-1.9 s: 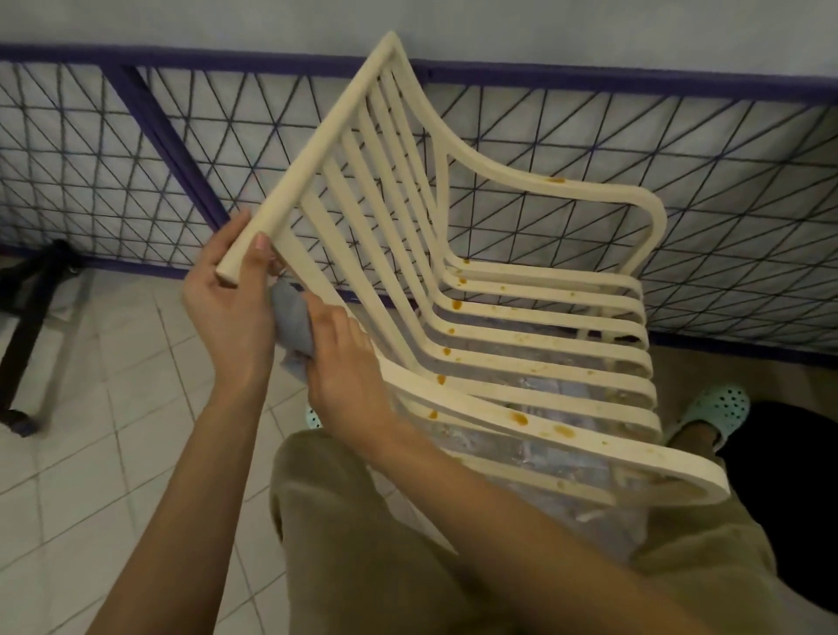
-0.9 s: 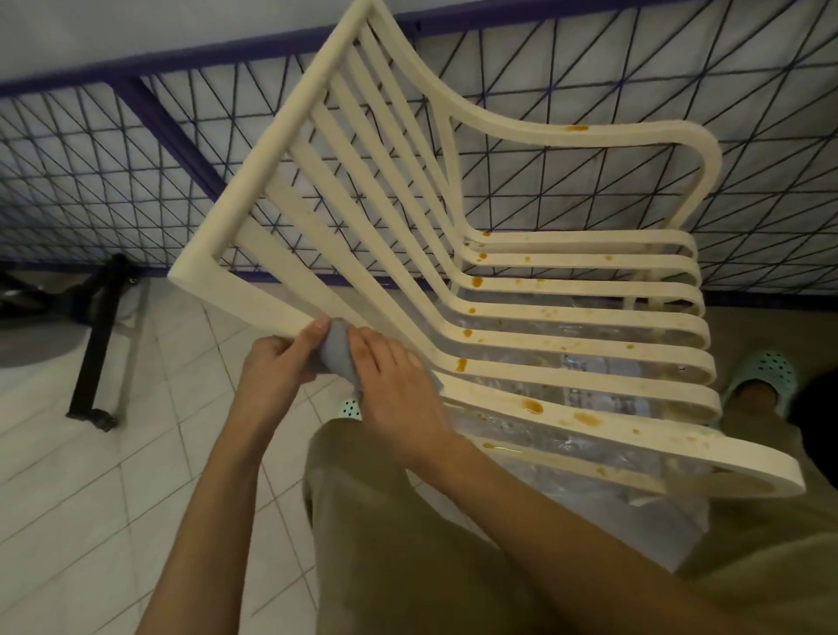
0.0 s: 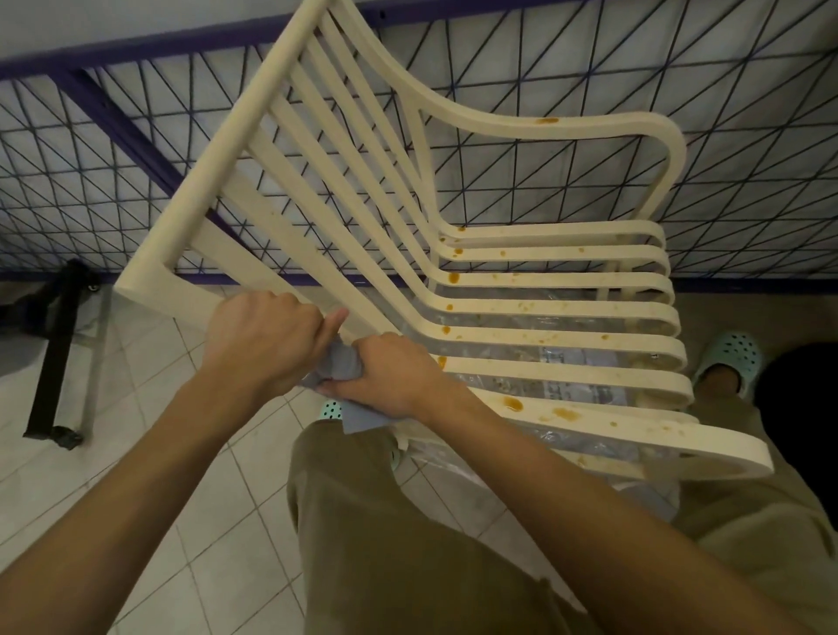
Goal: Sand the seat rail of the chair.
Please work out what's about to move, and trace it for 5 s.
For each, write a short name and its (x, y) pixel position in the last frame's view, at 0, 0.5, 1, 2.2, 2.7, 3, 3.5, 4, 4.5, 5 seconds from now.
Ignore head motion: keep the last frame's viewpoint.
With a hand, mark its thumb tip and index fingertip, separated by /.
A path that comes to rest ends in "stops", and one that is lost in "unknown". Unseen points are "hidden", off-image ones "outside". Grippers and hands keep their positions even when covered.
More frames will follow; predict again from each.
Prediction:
gray folded sandpaper: (348, 382) (346, 380) (360, 385) (372, 383) (375, 395) (378, 382) (373, 391) (394, 410) (405, 395) (475, 319)
left hand: (353, 309)/(295, 348) (353, 309)/(298, 350) (348, 315)/(307, 340) (335, 313)/(297, 350) (343, 311)/(303, 346) (345, 308)/(305, 342) (356, 315)/(320, 347) (393, 339)/(359, 368) (400, 342)/(361, 371) (399, 333)/(367, 370)
right hand: (313, 379)/(355, 380) (326, 369)/(347, 354) (362, 392)/(372, 351) (382, 424)/(395, 361) (375, 356)/(396, 382) (386, 425)/(401, 361) (383, 371)/(396, 372) (400, 364)/(411, 379) (414, 431)/(422, 365) (512, 318)/(474, 281)

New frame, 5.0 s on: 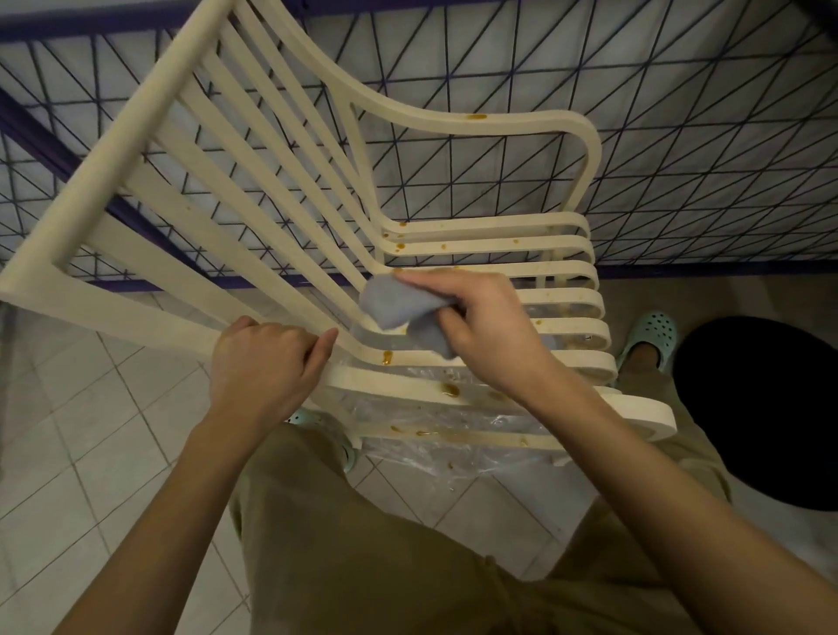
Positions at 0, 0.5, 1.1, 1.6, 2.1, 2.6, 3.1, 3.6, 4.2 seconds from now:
gray folded sandpaper: (406, 308) (337, 385) (369, 391) (363, 387) (360, 378) (377, 374) (392, 379) (407, 384) (440, 383)
left hand: (333, 326)/(304, 366) (329, 320)/(307, 352) (338, 328)/(315, 361) (335, 329)/(311, 366) (338, 329)/(315, 365) (362, 344)/(346, 380) (365, 352)/(351, 381) (364, 349)/(348, 382) (378, 351)/(366, 380)
right hand: (441, 305)/(403, 270) (347, 418)/(346, 362) (403, 429)/(380, 369) (392, 411)/(377, 365) (375, 384)/(376, 359) (388, 367)/(396, 373) (424, 364)/(441, 386) (428, 385)/(429, 376) (456, 380)/(462, 384)

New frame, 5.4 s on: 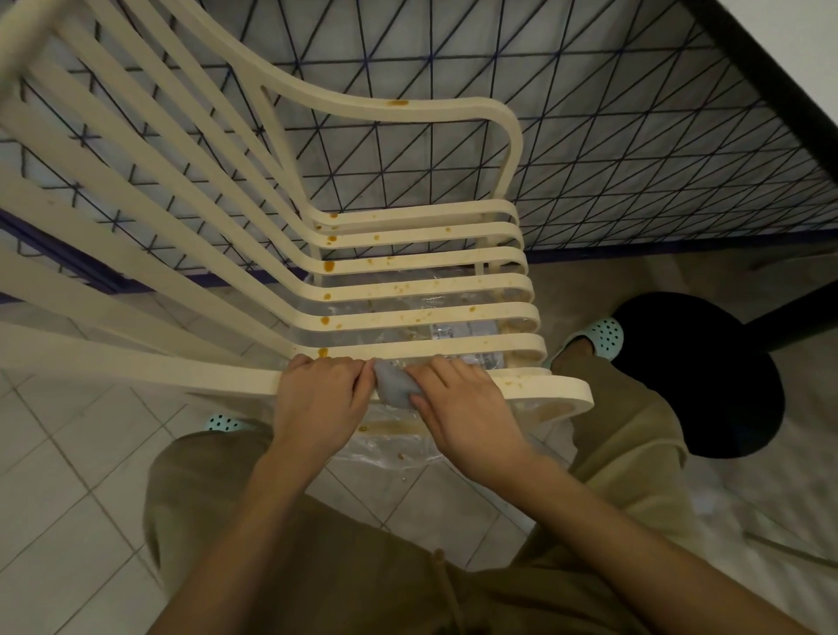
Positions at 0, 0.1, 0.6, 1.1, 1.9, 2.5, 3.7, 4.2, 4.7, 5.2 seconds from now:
gray folded sandpaper: (395, 384) (396, 372) (401, 378) (419, 390) (437, 391) (499, 366) (505, 368) (516, 414) (415, 411) (448, 385)
right hand: (414, 393)/(412, 375) (408, 367)/(415, 373) (413, 380)/(418, 378) (437, 400)/(432, 376) (456, 400)/(447, 373) (489, 355)/(512, 386) (507, 354)/(521, 387) (461, 355)/(475, 374) (400, 354)/(413, 375) (463, 388)/(461, 376)

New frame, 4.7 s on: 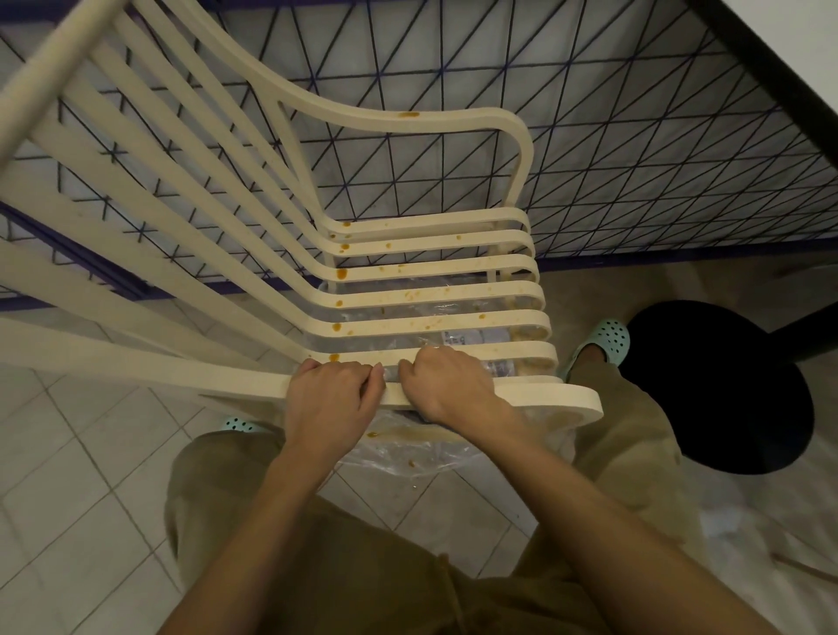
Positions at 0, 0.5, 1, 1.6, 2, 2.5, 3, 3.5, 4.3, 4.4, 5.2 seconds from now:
gray folded sandpaper: (422, 416) (453, 391) (558, 424) (421, 417) (465, 401) (522, 380) (371, 381) (372, 411) (302, 437) (265, 430) (249, 435)
left hand: (377, 361)/(368, 397) (374, 361)/(362, 399) (375, 361)/(364, 399) (375, 361)/(364, 400) (380, 361)/(370, 397) (376, 361)/(366, 399) (350, 360)/(375, 370) (363, 433)/(379, 424) (240, 438)/(250, 428) (191, 437)/(202, 422) (240, 414)/(272, 406)
right hand: (407, 360)/(420, 381) (469, 394)/(467, 383) (513, 360)/(531, 393) (414, 364)/(421, 380) (427, 362)/(445, 393) (521, 357)/(530, 398) (373, 366)/(392, 381) (386, 440)/(362, 402) (307, 413)/(309, 413) (276, 410)/(280, 405) (256, 417)/(246, 400)

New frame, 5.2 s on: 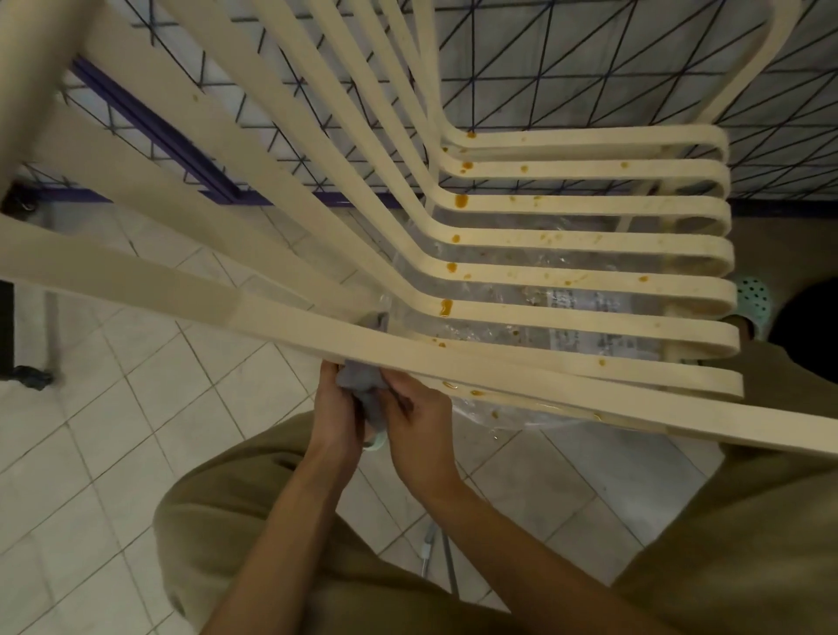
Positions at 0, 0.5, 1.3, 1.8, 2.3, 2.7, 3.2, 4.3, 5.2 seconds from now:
gray folded sandpaper: (365, 390) (375, 390) (390, 392) (397, 394) (399, 398) (397, 413) (401, 404) (411, 385) (413, 389)
left hand: (352, 361)/(385, 356) (349, 353)/(378, 361) (368, 366)/(383, 377) (379, 376)/(379, 395) (385, 370)/(379, 401) (391, 377)/(380, 408) (397, 377)/(388, 413) (414, 369)/(405, 388) (409, 392)/(405, 405)
right hand: (379, 376)/(368, 354) (385, 397)/(373, 371) (398, 387)/(382, 387) (408, 372)/(403, 386) (404, 385)/(396, 383) (410, 400)/(401, 409) (408, 391)/(393, 390) (417, 394)/(407, 402) (429, 421)/(425, 401)

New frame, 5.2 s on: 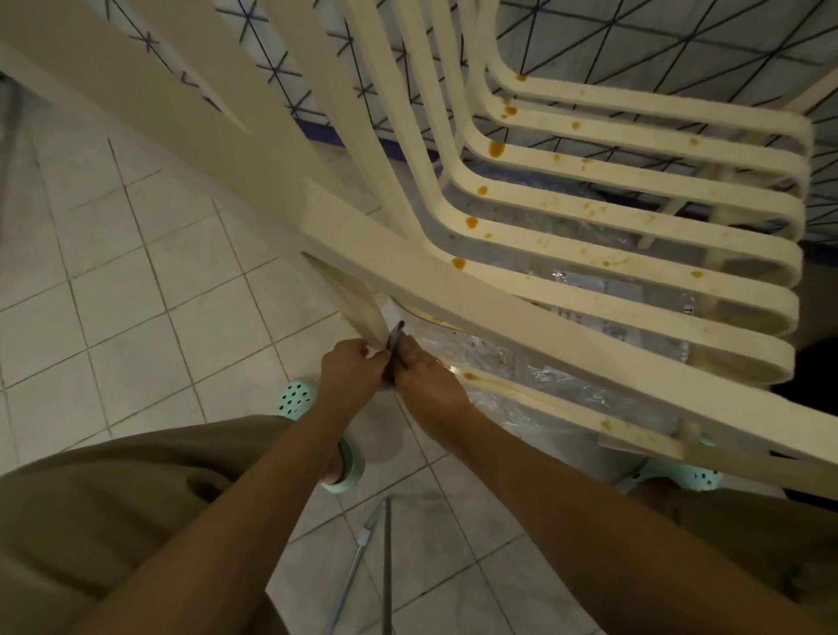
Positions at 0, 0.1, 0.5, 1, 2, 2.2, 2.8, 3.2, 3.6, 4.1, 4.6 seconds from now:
gray folded sandpaper: (392, 348) (392, 353) (413, 363) (426, 360) (491, 380) (480, 377) (519, 391) (558, 403) (584, 411) (500, 385) (447, 371)
left hand: (386, 349)/(378, 364) (395, 368)/(393, 385) (415, 353)/(420, 366) (423, 354)/(420, 343) (480, 407)/(481, 402) (474, 388)/(473, 383) (513, 402)/(519, 392) (543, 429)/(562, 409) (576, 428)/(593, 400) (490, 402)/(504, 382) (443, 380)/(442, 383)
right hand: (401, 389)/(401, 367) (397, 385)/(397, 342) (432, 371)/(410, 358) (518, 398)/(502, 370) (568, 405)/(561, 400) (590, 418)/(580, 420) (607, 430)/(607, 426) (611, 429)/(608, 424) (647, 445)/(633, 428) (632, 435)/(633, 426) (624, 437)/(628, 429)

